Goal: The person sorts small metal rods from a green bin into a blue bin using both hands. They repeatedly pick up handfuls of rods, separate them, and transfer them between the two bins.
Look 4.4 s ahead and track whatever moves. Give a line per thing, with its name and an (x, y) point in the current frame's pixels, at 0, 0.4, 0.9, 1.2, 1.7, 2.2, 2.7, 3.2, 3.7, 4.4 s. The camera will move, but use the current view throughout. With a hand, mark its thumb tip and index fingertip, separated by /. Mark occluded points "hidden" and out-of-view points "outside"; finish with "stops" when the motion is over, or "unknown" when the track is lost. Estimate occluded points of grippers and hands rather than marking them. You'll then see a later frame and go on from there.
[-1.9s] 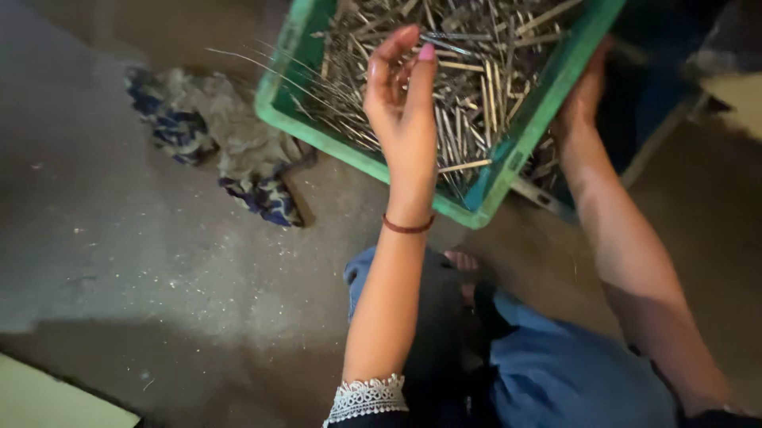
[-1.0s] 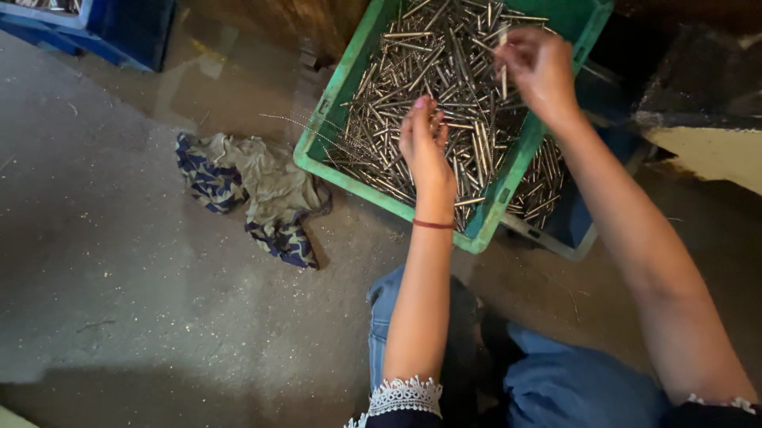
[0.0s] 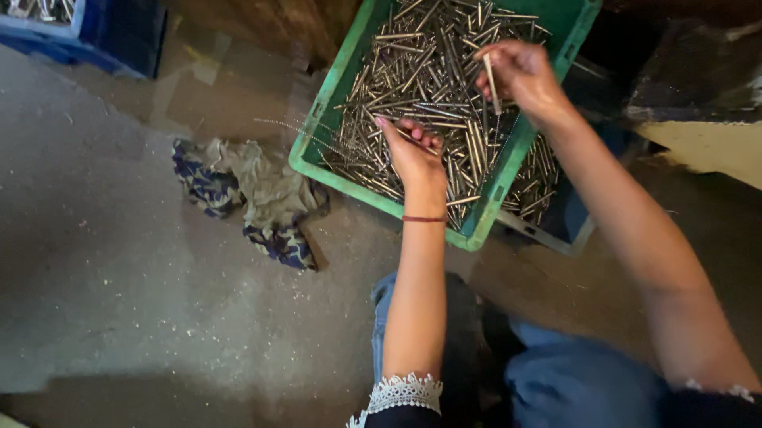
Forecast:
first bunch of metal rods: (414, 139) (366, 179) (325, 127) (326, 174) (372, 117) (406, 160) (426, 145) (421, 145) (420, 139) (418, 147)
left hand: (377, 123)/(407, 132) (325, 163)/(354, 165) (286, 117)/(323, 115) (280, 172)/(308, 161) (336, 103)/(362, 104) (373, 139)/(392, 143) (394, 122)/(422, 120) (390, 113)/(404, 121) (377, 133)/(403, 124) (371, 135)/(401, 126)
right hand: (488, 49)/(473, 54) (446, 141)/(438, 126) (430, 156)/(425, 143) (447, 155)/(426, 153) (469, 23)/(471, 29) (473, 87)/(474, 70) (435, 113)/(434, 99) (431, 52)/(421, 56) (448, 107)/(441, 104) (438, 44)/(444, 29)

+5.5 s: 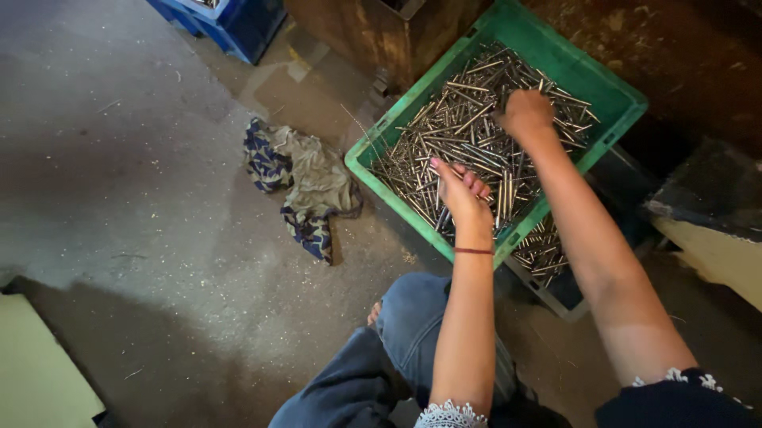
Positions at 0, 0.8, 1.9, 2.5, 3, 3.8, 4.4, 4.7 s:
first bunch of metal rods: (464, 183) (465, 180) (442, 188) (441, 181) (447, 183) (453, 187) (459, 185) (462, 187)
left hand: (427, 155)/(457, 168) (424, 168)/(450, 163) (415, 158)/(434, 164) (437, 154)/(445, 157) (445, 155)/(449, 161) (438, 154)/(450, 170) (456, 150)/(462, 167) (458, 153)/(462, 168)
right hand: (486, 117)/(512, 110) (500, 135)/(498, 148) (477, 123)/(486, 128) (482, 122)/(484, 121) (466, 132)/(469, 121) (479, 121)/(477, 110) (510, 133)/(506, 128) (514, 149)/(515, 133)

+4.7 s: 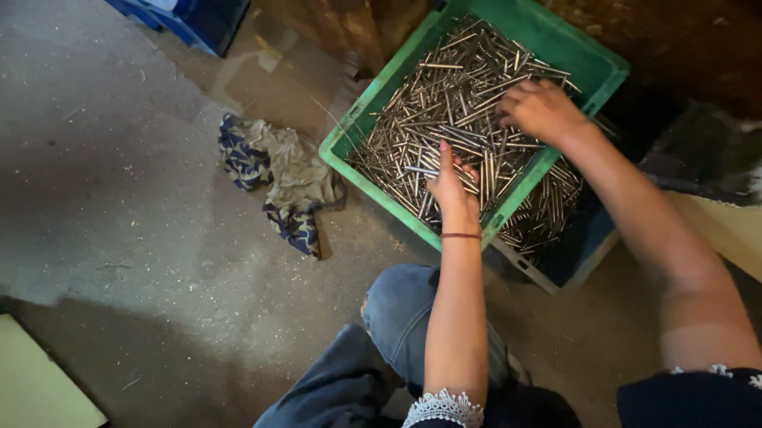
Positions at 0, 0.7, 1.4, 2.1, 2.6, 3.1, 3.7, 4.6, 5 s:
first bunch of metal rods: (448, 169) (455, 174) (466, 170) (469, 170) (459, 168) (450, 165) (477, 161) (473, 158) (448, 158)
left hand: (440, 134)/(447, 149) (445, 135)/(455, 150) (463, 131)/(471, 142) (473, 133)/(475, 142) (460, 130)/(460, 142) (445, 133)/(446, 143) (454, 127)/(470, 130) (440, 133)/(464, 129) (422, 128)/(436, 127)
right hand: (498, 126)/(498, 109) (487, 121)/(498, 113) (523, 104)/(519, 108) (519, 130)/(521, 116) (521, 103)/(530, 113) (551, 135)/(572, 134) (486, 133)/(498, 132) (491, 94)/(486, 72) (469, 116)/(469, 97)

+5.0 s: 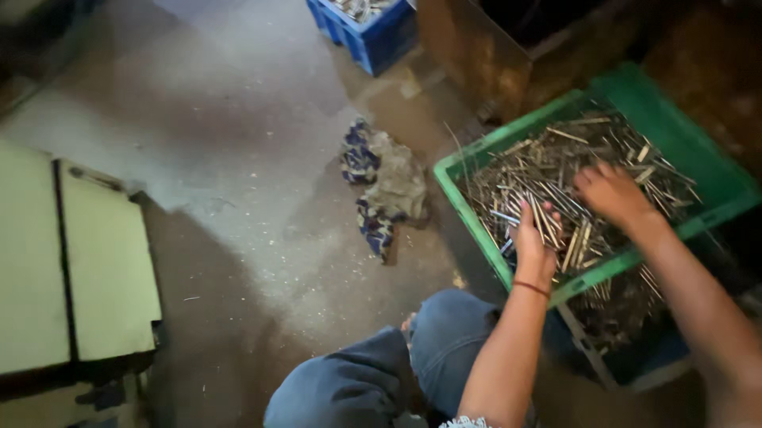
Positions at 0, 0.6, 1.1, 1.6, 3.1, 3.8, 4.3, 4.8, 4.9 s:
first bunch of metal rods: (533, 221) (553, 208) (558, 208) (687, 278) hidden hidden hidden hidden hidden
second bunch of metal rods: hidden hidden hidden hidden hidden (654, 183) (656, 194) (550, 224) (545, 230)
left hand: (518, 186)/(532, 190) (530, 171)/(547, 170) (541, 176)/(546, 176) (687, 302)/(669, 252) (489, 189)/(495, 185) (509, 193)/(513, 190) (525, 191)/(536, 192) (482, 192)/(522, 177) (485, 190)/(523, 177)
right hand: (567, 193)/(573, 177) (550, 178)/(560, 173) (557, 175)/(564, 160) (710, 281)/(690, 255) (603, 212)/(645, 190) (640, 175)/(651, 189) (717, 157)/(680, 162) (531, 222)/(526, 215) (520, 229)/(519, 222)

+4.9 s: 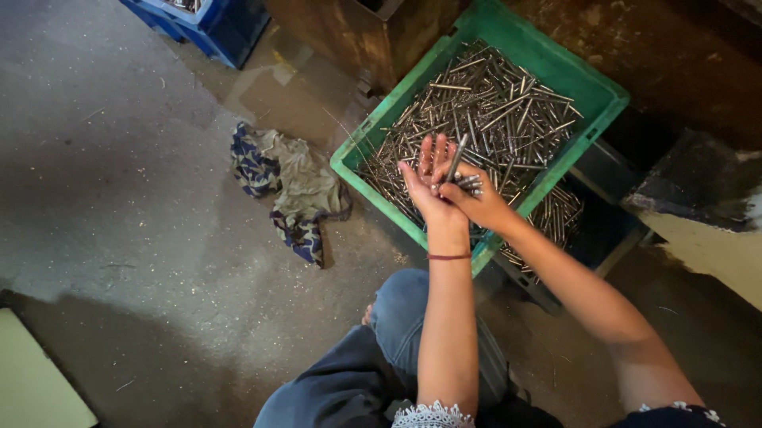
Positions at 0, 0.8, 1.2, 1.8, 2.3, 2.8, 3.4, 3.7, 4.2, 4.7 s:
second bunch of metal rods: (464, 181) (508, 196) (462, 152) (442, 183) (446, 181) (435, 178) (410, 188) (415, 185) (424, 182) (441, 181)
left hand: (398, 160)/(429, 135) (426, 136)/(443, 142) (425, 144)/(467, 149) (408, 143)/(429, 163) (430, 144)/(446, 145) (406, 147)/(431, 152) (386, 156)/(403, 170) (394, 155)/(410, 168) (406, 149)/(420, 164) (426, 143)/(436, 147)
right hand: (441, 188)/(439, 181) (489, 194)/(489, 201) (473, 158)/(476, 144) (491, 131)/(497, 115) (538, 61)/(529, 67) (438, 145)/(440, 150) (452, 169)/(460, 158) (515, 84)/(503, 88) (516, 98)/(514, 93) (461, 113)/(458, 125)

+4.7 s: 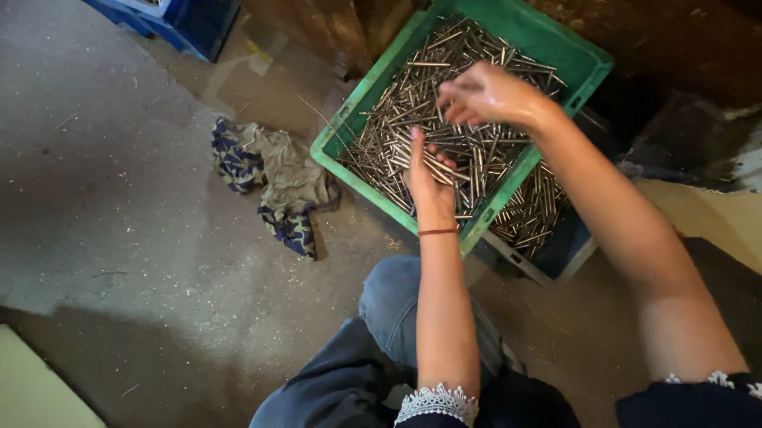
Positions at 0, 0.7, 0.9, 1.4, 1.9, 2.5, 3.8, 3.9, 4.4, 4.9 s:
second bunch of metal rods: (429, 163) (393, 182) (396, 182) (402, 179) (441, 159) (419, 168) (422, 159) (421, 158) (421, 156) (422, 163)
left hand: (411, 125)/(422, 128) (361, 160)/(371, 168) (365, 160)/(376, 168) (374, 153)/(387, 163) (413, 128)/(433, 130) (398, 139)/(402, 140) (409, 125)/(416, 134) (411, 127)/(413, 130) (415, 128)/(412, 128) (398, 135)/(405, 140)
right hand: (444, 92)/(443, 104) (494, 140)/(485, 130) (524, 115)/(525, 109) (480, 148)/(477, 135) (483, 105)/(480, 97) (472, 176)/(491, 157) (476, 153)/(483, 146) (482, 168)/(499, 163) (485, 190)/(485, 156) (497, 180)/(490, 164)

